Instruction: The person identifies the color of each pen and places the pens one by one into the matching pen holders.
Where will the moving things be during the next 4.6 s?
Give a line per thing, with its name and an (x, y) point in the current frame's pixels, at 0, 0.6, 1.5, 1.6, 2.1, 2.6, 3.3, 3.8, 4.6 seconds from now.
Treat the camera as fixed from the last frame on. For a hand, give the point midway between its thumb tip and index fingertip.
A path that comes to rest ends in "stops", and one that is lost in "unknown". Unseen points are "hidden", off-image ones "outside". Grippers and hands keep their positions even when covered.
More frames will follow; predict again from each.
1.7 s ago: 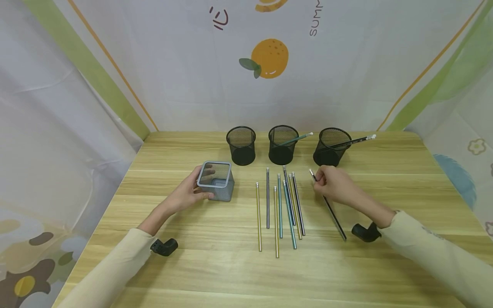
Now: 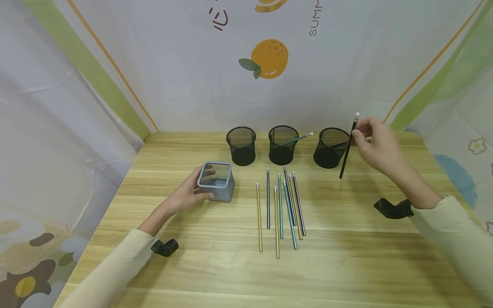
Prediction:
black pencil: (349, 145) (357, 126) (354, 125) (354, 126) (331, 148) stops
right hand: (352, 131) (364, 112) (360, 115) (359, 116) (362, 108) (357, 114) (347, 126) (339, 134) (329, 148)

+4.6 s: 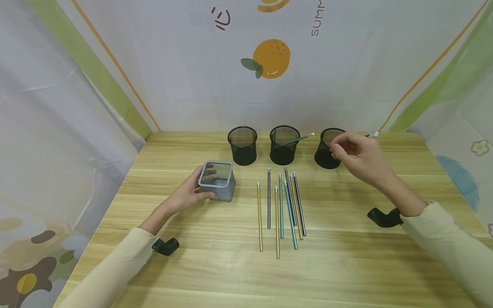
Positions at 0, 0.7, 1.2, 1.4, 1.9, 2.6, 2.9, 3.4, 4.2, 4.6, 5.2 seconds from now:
dark blue pencil: (300, 204) (300, 204) (300, 204) (300, 204) (300, 204) (300, 204) (306, 204) (310, 206) (313, 205) (314, 204) (314, 200)
right hand: (330, 149) (314, 164) (305, 170) (301, 173) (299, 178) (295, 185) (297, 187) (299, 188) (300, 186) (301, 185) (304, 180)

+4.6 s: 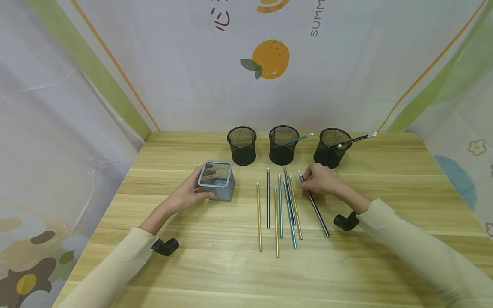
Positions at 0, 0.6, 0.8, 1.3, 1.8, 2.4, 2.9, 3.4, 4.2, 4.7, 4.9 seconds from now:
dark blue pencil: (313, 204) (313, 200) (312, 199) (311, 195) (307, 190) (302, 181) (296, 165) (286, 155) (272, 138) (263, 122) (260, 119)
right hand: (301, 184) (303, 180) (303, 179) (302, 175) (300, 171) (298, 164) (296, 152) (289, 144) (274, 128) (265, 114) (262, 111)

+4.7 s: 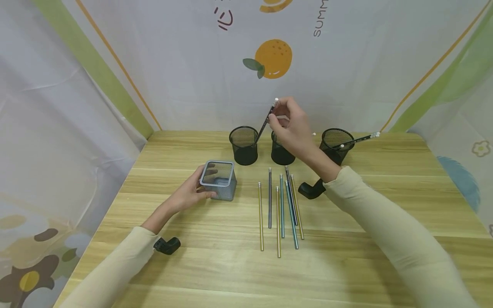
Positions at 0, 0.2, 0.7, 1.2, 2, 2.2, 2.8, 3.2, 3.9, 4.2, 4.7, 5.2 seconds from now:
dark blue pencil: (266, 121) (263, 119) (257, 122) (257, 124) (250, 143) stops
yellow pencil: (298, 207) (298, 207) (298, 207) (298, 207) (298, 207) (298, 207) (298, 207) (298, 207) (298, 207) (298, 207) (298, 206) (309, 206)
right hand: (268, 114) (265, 111) (256, 113) (256, 114) (261, 123) (265, 129) (279, 147) (290, 158) (295, 172) (294, 181) (295, 184) (295, 185)

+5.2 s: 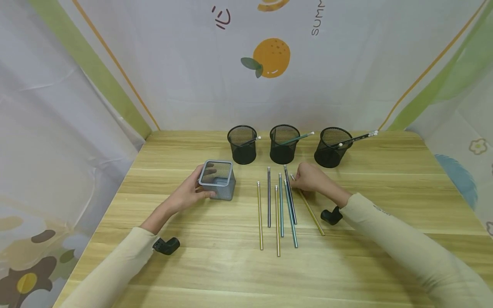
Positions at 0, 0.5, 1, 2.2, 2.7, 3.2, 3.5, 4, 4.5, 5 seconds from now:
yellow pencil: (307, 205) (310, 204) (310, 198) (282, 160) (270, 145) (260, 140) (252, 141) (240, 147) (232, 154) (229, 165)
right hand: (294, 184) (298, 186) (299, 176) (285, 143) (276, 128) (268, 124) (259, 124) (245, 132) (233, 140) (230, 138)

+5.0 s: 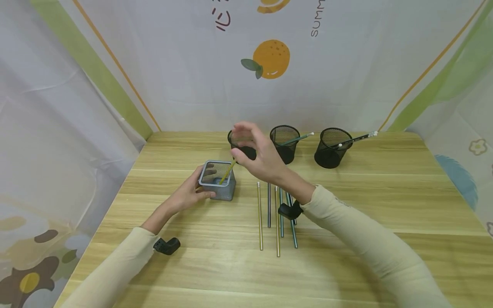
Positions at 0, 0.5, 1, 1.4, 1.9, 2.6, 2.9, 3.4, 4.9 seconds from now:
right hand: (230, 139) (243, 142) (260, 147) (272, 151) (284, 157) (289, 164) (290, 166) (287, 170) (289, 178)

